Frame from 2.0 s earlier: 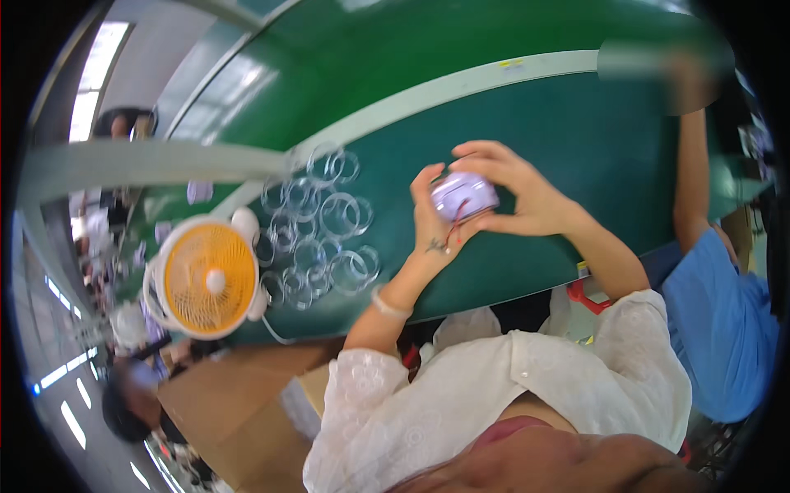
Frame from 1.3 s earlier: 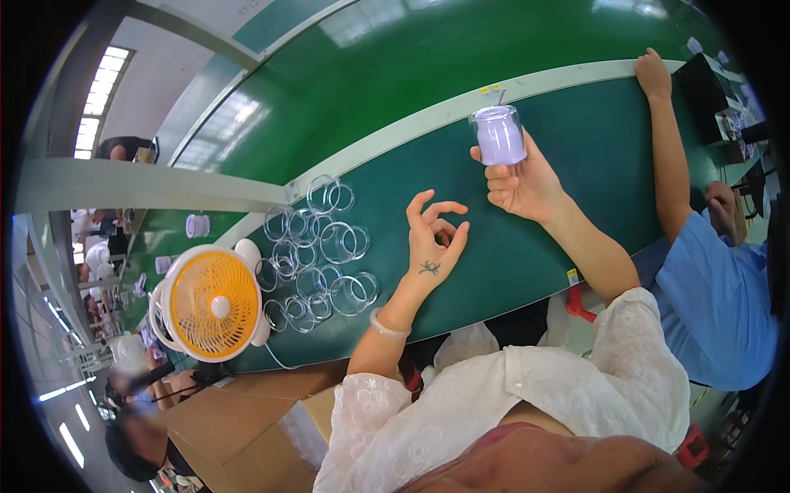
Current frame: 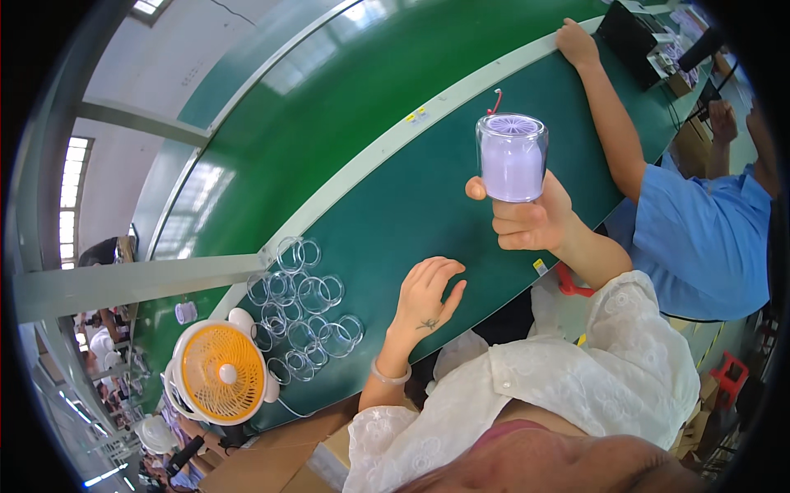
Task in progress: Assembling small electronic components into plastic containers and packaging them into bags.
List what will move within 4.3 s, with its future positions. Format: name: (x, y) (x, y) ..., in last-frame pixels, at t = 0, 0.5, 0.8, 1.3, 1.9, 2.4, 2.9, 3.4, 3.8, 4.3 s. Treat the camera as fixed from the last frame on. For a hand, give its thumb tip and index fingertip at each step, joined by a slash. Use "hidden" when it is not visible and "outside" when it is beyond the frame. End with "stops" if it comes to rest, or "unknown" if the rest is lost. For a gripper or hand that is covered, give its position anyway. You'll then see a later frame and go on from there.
purple motor unit in clear shell: (512, 158) (422, 84) (394, 78) (358, 103) stops
right hand: (514, 148)/(481, 190) (425, 94)/(427, 66) (395, 100)/(383, 75) (437, 53)/(422, 49) (430, 54)/(416, 58) (437, 51)/(421, 53) (454, 64)/(435, 71) (470, 82)/(451, 92) (463, 81)/(450, 87) (462, 87)/(451, 90)

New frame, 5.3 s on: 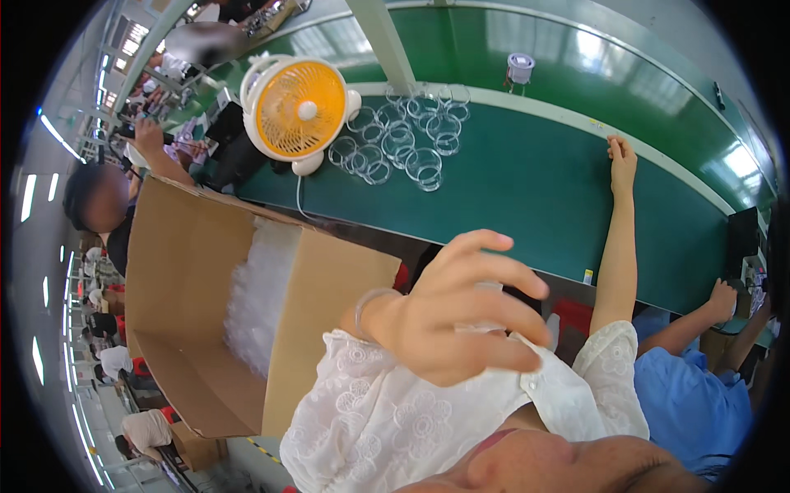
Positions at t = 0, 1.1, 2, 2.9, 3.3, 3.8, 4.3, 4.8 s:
left hand: (510, 366)/(516, 365) (271, 332)/(267, 326) (266, 305)/(255, 293) (232, 301)/(231, 299) (245, 321)/(243, 318) (242, 301)/(243, 304) (240, 252)/(234, 244) (262, 261)/(260, 257)
right hand: (613, 139)/(608, 137) (635, 150)/(632, 146) (623, 152)/(621, 147) (618, 153)/(618, 147) stops

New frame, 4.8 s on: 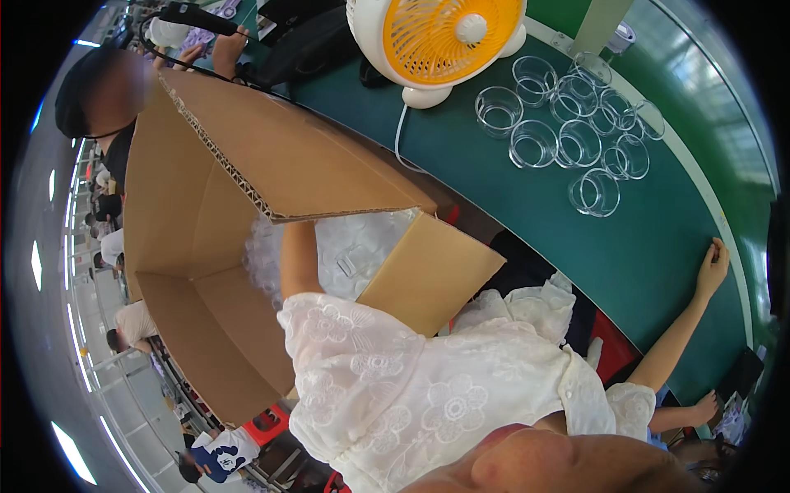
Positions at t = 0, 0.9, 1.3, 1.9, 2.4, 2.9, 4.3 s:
left hand: (305, 182)/(303, 174) (334, 187)/(326, 176) (296, 164)/(288, 178) (359, 204)/(367, 184) (391, 203)/(382, 211) (334, 194)/(329, 206) (292, 196)/(291, 197)

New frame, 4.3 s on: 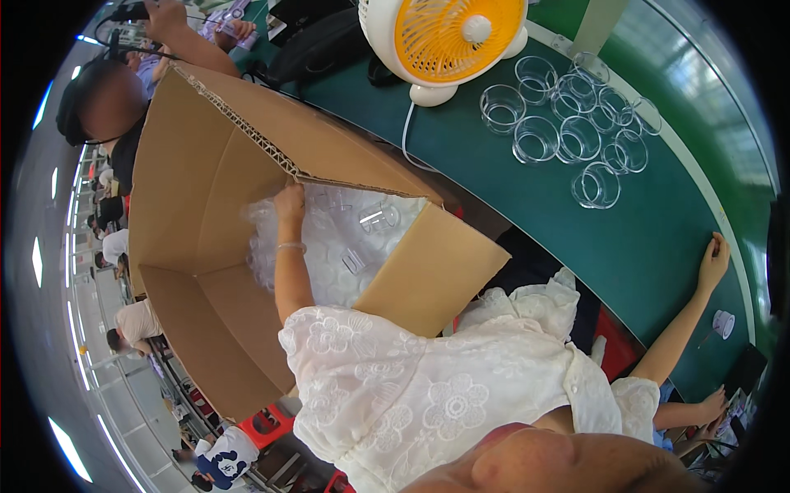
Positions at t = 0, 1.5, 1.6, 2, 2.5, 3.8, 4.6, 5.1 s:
bunch of clear plastic bags: hidden hidden hidden (290, 250) (297, 253) (485, 279) (570, 288) (567, 332)
single clear plastic bag: hidden hidden hidden hidden hidden hidden (656, 252) (617, 298)
left hand: (300, 194)/(298, 194) (282, 209)/(277, 210) (272, 214)/(271, 215) (279, 239)/(280, 222) (283, 228)/(274, 230) (394, 253)/(415, 209) (586, 244)/(573, 240) (602, 314)/(603, 288)

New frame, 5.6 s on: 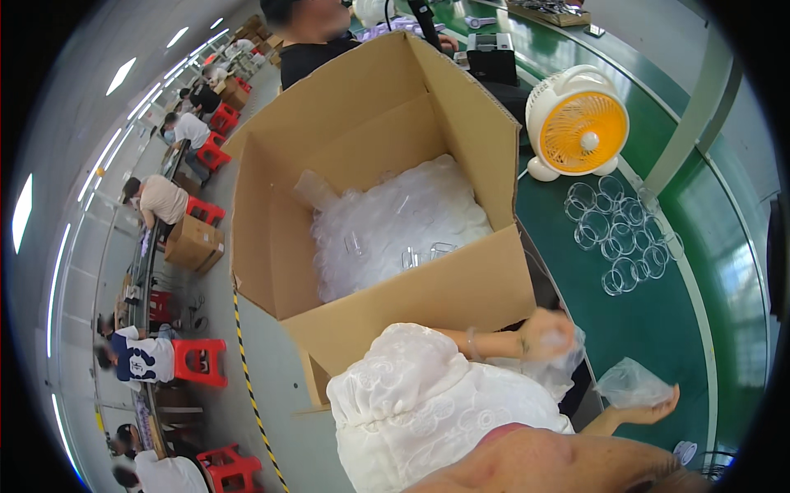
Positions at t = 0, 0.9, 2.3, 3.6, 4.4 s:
bunch of clear plastic bags: (552, 360) (553, 369) (571, 389) (591, 331) (561, 377)
single clear plastic bag: (633, 385) (611, 356) (604, 364) (599, 292) (617, 358)
left hand: (572, 345)/(573, 342) (590, 352)/(603, 341) (569, 395)/(585, 394) (599, 289)/(607, 282) (599, 373)/(614, 365)
right hand: (665, 387)/(670, 377) (620, 355)/(631, 344) (619, 351)/(621, 345) (611, 307)/(612, 298) (601, 370)/(604, 372)

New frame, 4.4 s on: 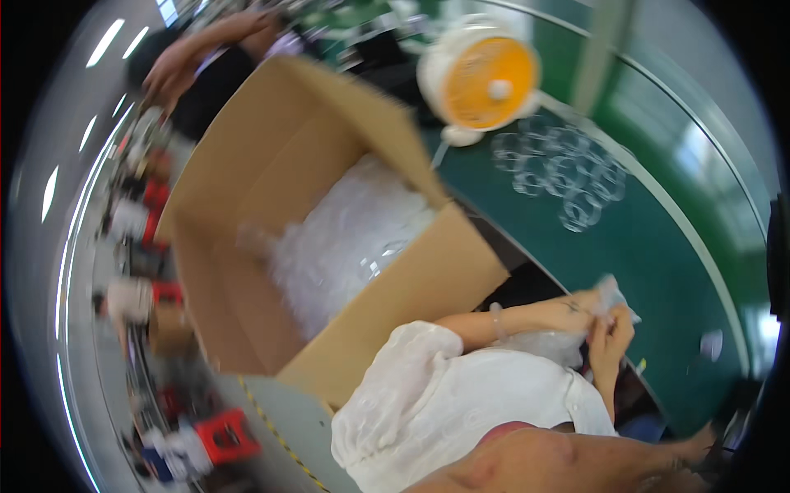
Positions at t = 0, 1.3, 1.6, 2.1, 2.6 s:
bunch of clear plastic bags: (562, 335) (641, 283) (636, 271) (635, 303) (598, 419)
single clear plastic bag: (612, 299) (646, 276) (641, 262) (639, 301) (604, 420)
left hand: (598, 319)/(612, 307) (626, 290)/(632, 274) (622, 293)/(632, 276) (608, 330)/(637, 299) (578, 392)/(583, 400)
right hand: (599, 316)/(603, 316) (643, 298)/(648, 302) (625, 294)/(633, 304) (621, 323)/(637, 317) (600, 428)/(599, 437)

